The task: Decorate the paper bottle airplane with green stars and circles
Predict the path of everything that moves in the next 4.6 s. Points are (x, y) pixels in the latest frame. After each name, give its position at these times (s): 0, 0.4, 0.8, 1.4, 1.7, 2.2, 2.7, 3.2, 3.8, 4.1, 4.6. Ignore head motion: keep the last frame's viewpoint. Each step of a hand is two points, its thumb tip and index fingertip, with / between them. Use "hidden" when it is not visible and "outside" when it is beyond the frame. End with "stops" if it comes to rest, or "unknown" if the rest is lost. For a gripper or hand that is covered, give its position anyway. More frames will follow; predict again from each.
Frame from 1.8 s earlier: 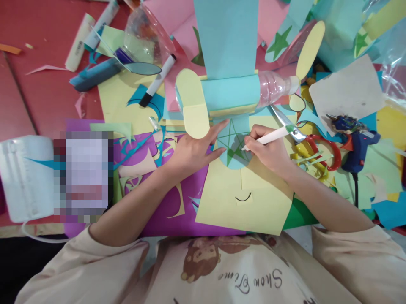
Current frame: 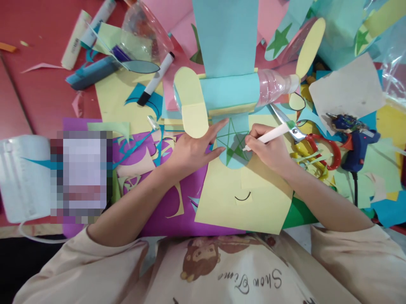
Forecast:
white marker with green end: (271, 136) (268, 137) (266, 137) (262, 140) (262, 140) (268, 138) (270, 137) (272, 148) stops
right hand: (246, 139)/(262, 145) (243, 136)/(259, 144) (245, 141)/(260, 146) (247, 149)/(262, 150) (246, 148)/(261, 151) (245, 139)/(260, 147) (245, 142)/(261, 151) (249, 147)/(250, 146) (248, 148)/(248, 149) stops

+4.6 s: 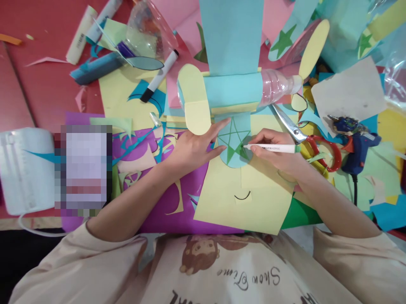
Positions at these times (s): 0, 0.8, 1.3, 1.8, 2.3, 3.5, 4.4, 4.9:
white marker with green end: (273, 148) (274, 148) (276, 148) (277, 149) (281, 141) (260, 142) stops
right hand: (249, 148)/(251, 151) (251, 150)/(255, 153) (254, 153)/(262, 158) (255, 156)/(265, 160) (255, 142)/(259, 147) (246, 143)/(241, 140) stops

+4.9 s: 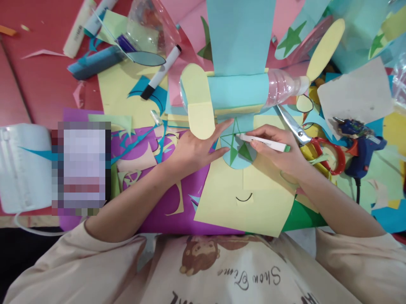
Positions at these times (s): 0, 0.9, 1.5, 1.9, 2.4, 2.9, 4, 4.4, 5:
right hand: (251, 144)/(246, 142) (255, 139)/(252, 139) (252, 144)/(248, 145) (251, 148)/(248, 152) (250, 150)/(245, 147) (250, 150)/(246, 151) (254, 150)/(254, 154) (252, 148)/(247, 150) (253, 139)/(248, 139)

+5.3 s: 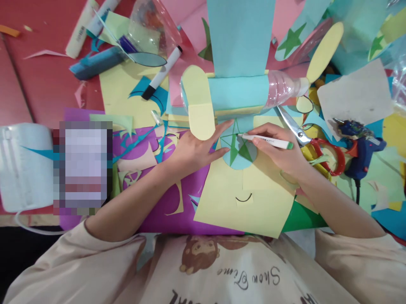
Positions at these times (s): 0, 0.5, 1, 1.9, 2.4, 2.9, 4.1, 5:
white marker with green end: (266, 141) (266, 147) (270, 140) (268, 147) (278, 139) (270, 140) (270, 145) (269, 141)
right hand: (252, 139)/(248, 139) (251, 147)/(247, 150) (254, 139)/(251, 140) (252, 146)/(250, 151) (262, 132)/(256, 141) (254, 141)/(251, 138) (253, 146)/(250, 147) (253, 142)/(250, 140)

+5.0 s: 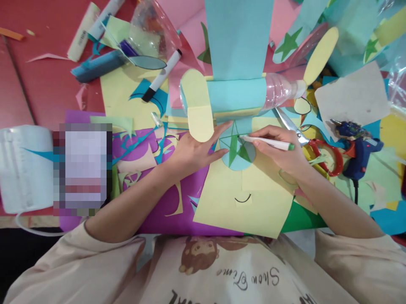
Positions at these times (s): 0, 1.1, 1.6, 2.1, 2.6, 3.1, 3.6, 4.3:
right hand: (252, 143)/(249, 142) (254, 151)/(253, 154) (253, 148)/(252, 151) (253, 143)/(252, 145) (254, 139)/(252, 140) (253, 145)/(254, 149) (253, 148)/(256, 153) (257, 140)/(256, 143)

